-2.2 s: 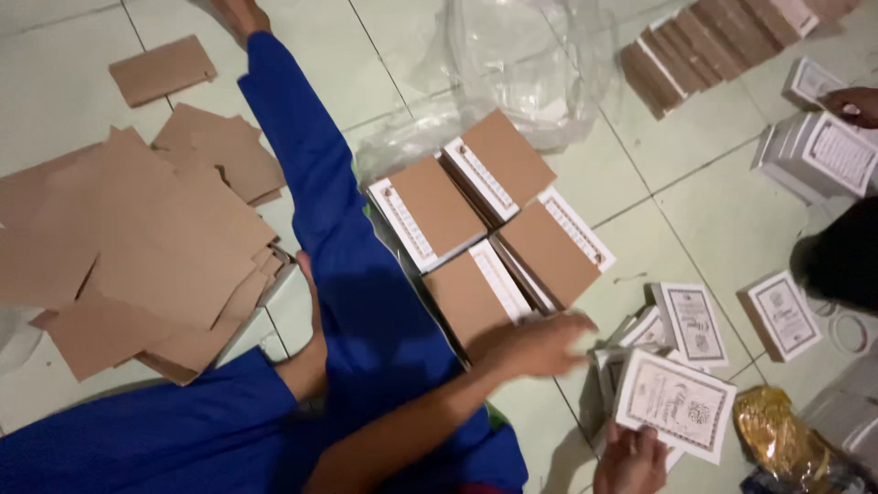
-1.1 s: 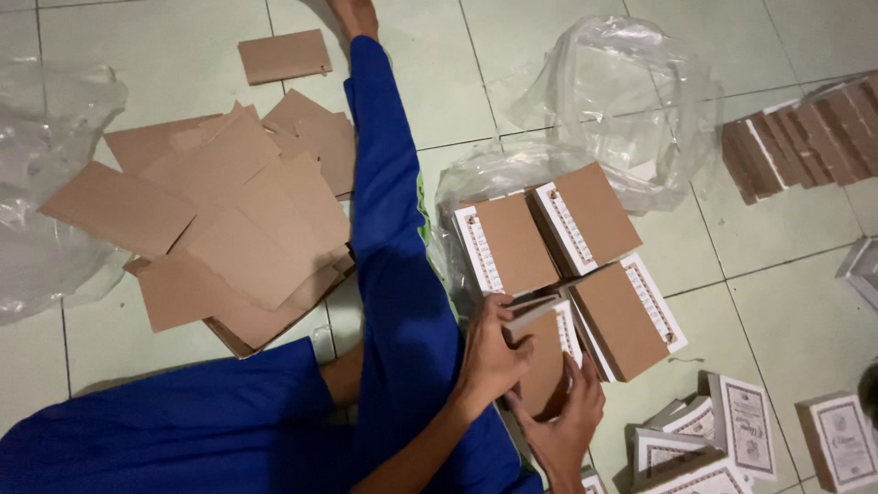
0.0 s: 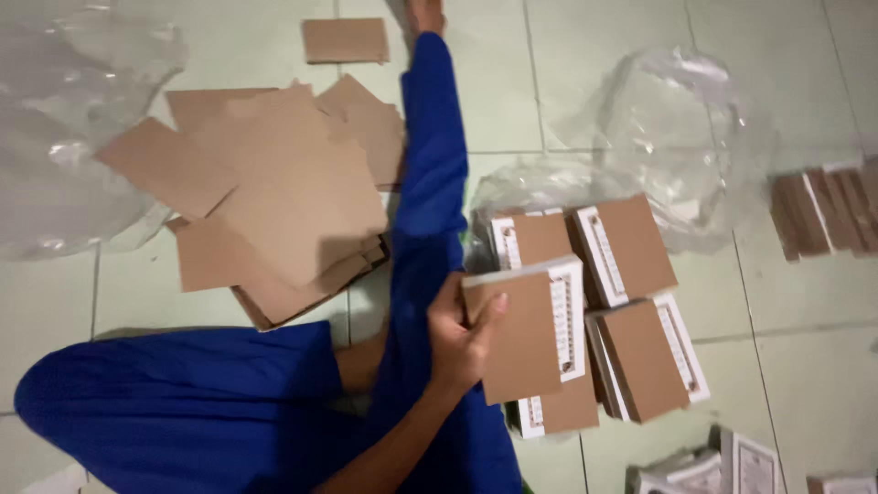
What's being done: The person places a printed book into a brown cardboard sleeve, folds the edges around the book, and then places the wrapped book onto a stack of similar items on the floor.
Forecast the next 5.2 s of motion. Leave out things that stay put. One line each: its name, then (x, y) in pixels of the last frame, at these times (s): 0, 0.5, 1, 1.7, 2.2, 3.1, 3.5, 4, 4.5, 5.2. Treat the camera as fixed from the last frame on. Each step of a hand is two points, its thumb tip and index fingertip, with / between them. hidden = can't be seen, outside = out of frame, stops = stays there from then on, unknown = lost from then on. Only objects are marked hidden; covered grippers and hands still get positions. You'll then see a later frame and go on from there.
printed book with ornate border: (528, 329) (368, 252) (304, 246) (224, 257) (248, 271) (252, 277) (249, 279) (239, 281) (238, 282) (214, 282)
brown cardboard sheet: (513, 336) (367, 272) (289, 254) (255, 240) (308, 241) (317, 245) (326, 254) (310, 234) (310, 232) (298, 228)
left hand: (503, 299)/(490, 297) (323, 257)/(311, 242) (240, 306)/(260, 263) (221, 258)/(229, 265) (239, 259)/(221, 253) (238, 267)/(227, 267) (232, 270)/(223, 275) (222, 277)/(208, 278) (219, 276)/(206, 278) (188, 280)/(177, 281)

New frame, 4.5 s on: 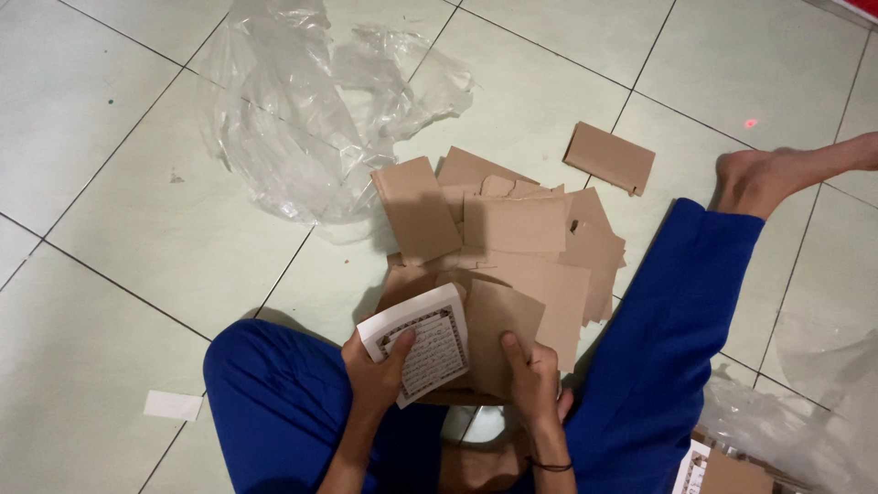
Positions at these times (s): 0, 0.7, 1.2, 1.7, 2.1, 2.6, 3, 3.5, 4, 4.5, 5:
printed book with ornate border: (418, 344) (404, 337) (408, 339) (404, 341) (395, 337) (399, 340) (409, 355) (416, 345) (493, 324) (446, 346) (450, 340)
brown cardboard sheet: (503, 336) (492, 323) (490, 322) (498, 315) (479, 303) (503, 295) hidden hidden hidden hidden hidden
brown cardboard sheet: hidden hidden hidden hidden hidden hidden hidden hidden (512, 325) (464, 346) (494, 345)
left hand: (409, 332)/(396, 324) (388, 325)/(377, 318) (392, 326)/(378, 317) (387, 328)/(373, 318) (372, 324)/(361, 320) (372, 328)/(362, 318) (389, 348)/(371, 343) (411, 350)/(392, 354) (440, 361)/(457, 328) (432, 327)/(432, 327) (435, 336)/(430, 338)
right hand: (508, 334)/(512, 365) (484, 356)/(495, 362) (498, 338)/(492, 355) (502, 335)/(494, 348) (486, 341)/(482, 338) (511, 328)/(507, 345) (526, 328)/(539, 339) (542, 376)/(523, 363) (536, 370)/(526, 348) (486, 374)/(493, 328) (479, 368)/(484, 335)

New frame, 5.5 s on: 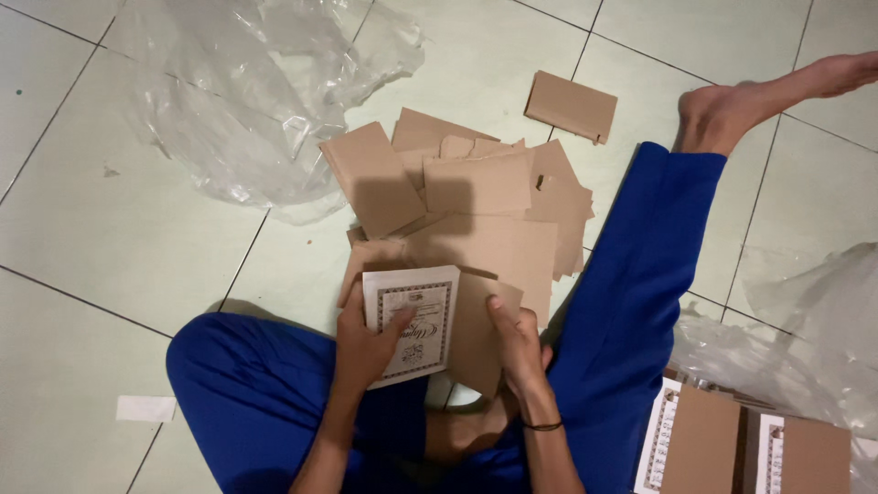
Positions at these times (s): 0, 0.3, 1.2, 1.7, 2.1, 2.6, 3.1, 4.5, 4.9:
printed book with ornate border: (410, 324) (404, 324) (397, 326) (377, 318) (375, 317) (374, 316) (370, 314) (388, 319) (623, 464)
brown cardboard sheet: (483, 333) (481, 333) (479, 334) (461, 305) (461, 303) (465, 302) (469, 296) hidden hidden
left hand: (405, 310)/(382, 277) (400, 309)/(381, 280) (393, 311)/(377, 291) (368, 302)/(353, 293) (365, 302)/(351, 297) (364, 303)/(348, 297) (358, 307)/(338, 298) (354, 329)/(340, 312) (586, 473)/(558, 444)
right hand: (491, 291)/(484, 314) (486, 292)/(484, 311) (480, 279)/(485, 295) (459, 311)/(459, 336) (463, 300)/(451, 322) (470, 299)/(458, 316) (470, 293)/(461, 305) (508, 362)/(511, 326) outside/(625, 489)

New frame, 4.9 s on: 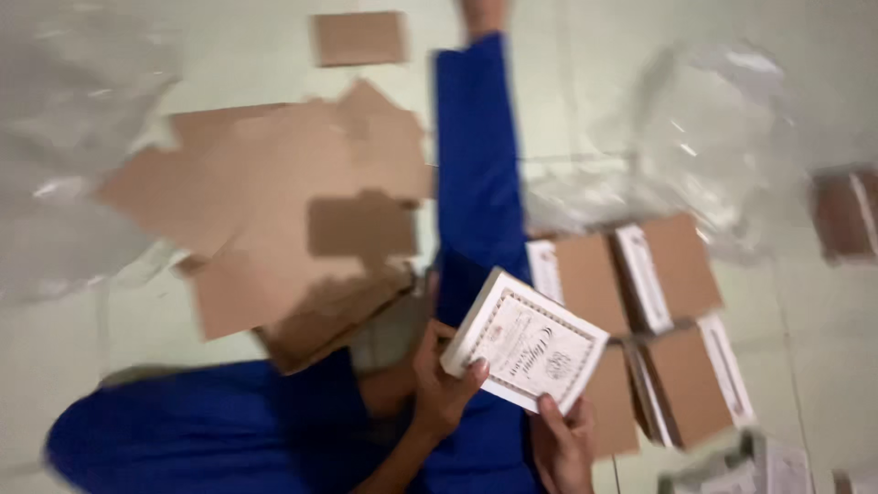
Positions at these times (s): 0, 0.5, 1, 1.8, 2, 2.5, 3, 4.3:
printed book with ornate border: (528, 343) (666, 476) outside hidden hidden hidden hidden hidden
printed book with brown cover: (576, 279) (576, 279) (576, 279) (598, 308) (554, 274) (349, 286) (300, 269) (334, 292)
brown cardboard sheet: (590, 281) (590, 281) (590, 281) (606, 310) (554, 279) (342, 294) (318, 259) (402, 270)
left hand: (484, 363)/(462, 350) (624, 411)/(625, 395) (602, 338)/(615, 252) (581, 329)/(579, 260) (560, 347)/(526, 277) (305, 266)/(273, 253) (289, 278)/(306, 283) (318, 283)/(283, 260)

